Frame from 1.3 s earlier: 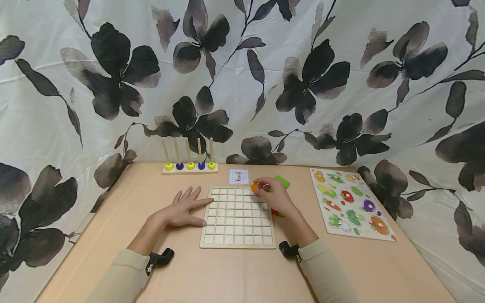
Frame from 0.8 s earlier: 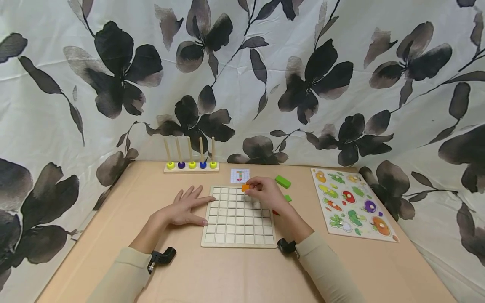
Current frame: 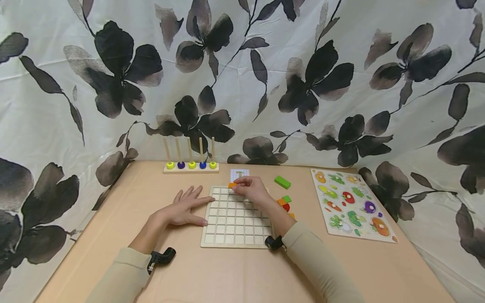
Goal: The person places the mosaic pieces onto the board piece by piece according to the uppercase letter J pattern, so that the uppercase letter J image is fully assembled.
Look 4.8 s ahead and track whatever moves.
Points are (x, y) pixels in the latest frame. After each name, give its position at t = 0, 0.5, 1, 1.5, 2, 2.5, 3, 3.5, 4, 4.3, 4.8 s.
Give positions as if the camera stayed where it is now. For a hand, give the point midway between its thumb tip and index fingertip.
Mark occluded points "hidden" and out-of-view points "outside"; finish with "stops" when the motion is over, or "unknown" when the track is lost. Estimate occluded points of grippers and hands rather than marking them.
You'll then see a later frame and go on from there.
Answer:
orange square tile: (232, 186) (232, 194) (231, 197) stops
right hand: (231, 187) (231, 195) (230, 200) (230, 200) (233, 189) (251, 179) (268, 176) (278, 180) (283, 185) (285, 188) (284, 195)

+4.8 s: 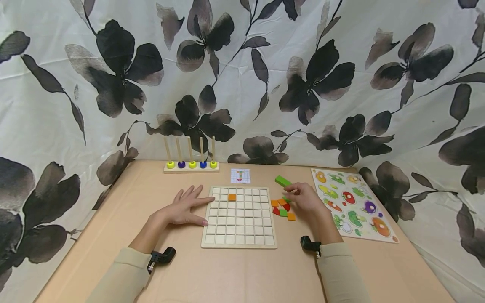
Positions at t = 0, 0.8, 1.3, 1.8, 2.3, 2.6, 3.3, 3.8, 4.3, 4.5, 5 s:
green square tile: (286, 199) (287, 199) (288, 199) (290, 198) (290, 198) (290, 198) (279, 191) (269, 186) (260, 185) (255, 185) (244, 184)
right hand: (284, 194) (285, 198) (285, 199) (287, 198) (289, 197) (290, 198) (279, 192) (269, 188) (259, 186) (254, 186) (244, 185)

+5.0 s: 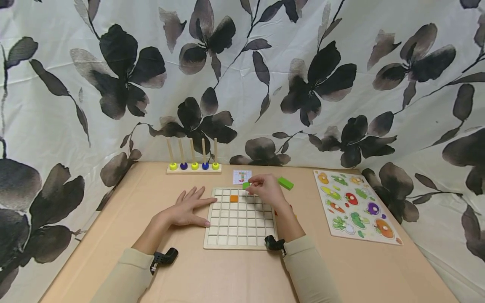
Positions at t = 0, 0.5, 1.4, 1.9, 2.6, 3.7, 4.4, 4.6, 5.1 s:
green square tile: (246, 185) (246, 189) (243, 197) stops
right hand: (246, 186) (245, 189) (243, 198) (242, 200) (242, 200) (249, 189) (265, 185) (268, 186) (276, 192)

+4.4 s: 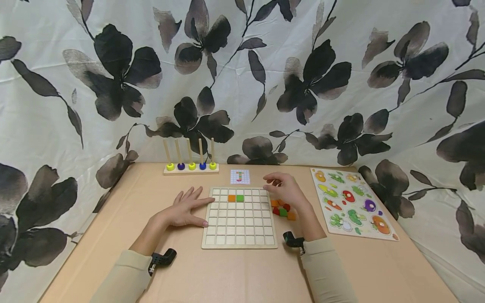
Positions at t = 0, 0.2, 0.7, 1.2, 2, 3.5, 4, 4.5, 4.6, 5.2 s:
orange square tile: (281, 203) (281, 203) (281, 203) (281, 203) (281, 202) (282, 201) (282, 199) (281, 195) (280, 194) (268, 188)
right hand: (262, 184) (265, 185) (274, 191) (278, 197) (277, 203) (280, 200) (280, 198) (280, 196) (280, 195) (269, 188)

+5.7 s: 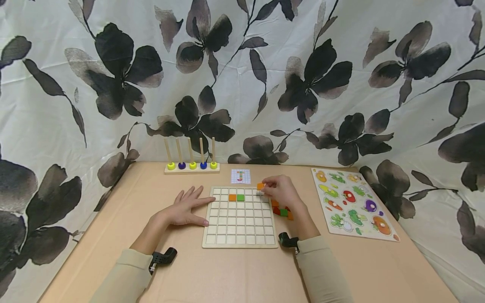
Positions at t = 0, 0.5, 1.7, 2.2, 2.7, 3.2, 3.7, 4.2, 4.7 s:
orange square tile: (261, 187) (253, 187) (248, 195) stops
right hand: (260, 187) (253, 188) (248, 195) (248, 197) (248, 198) (248, 199) (248, 199) (254, 191) (263, 190)

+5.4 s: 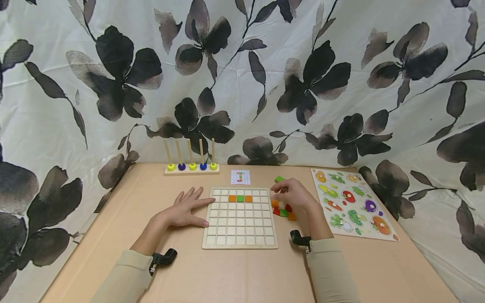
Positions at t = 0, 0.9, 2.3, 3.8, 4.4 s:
orange square tile: (275, 204) (275, 204) (274, 203) (265, 194) (258, 193)
right hand: (271, 195) (273, 203) (272, 203) (266, 194) (258, 194)

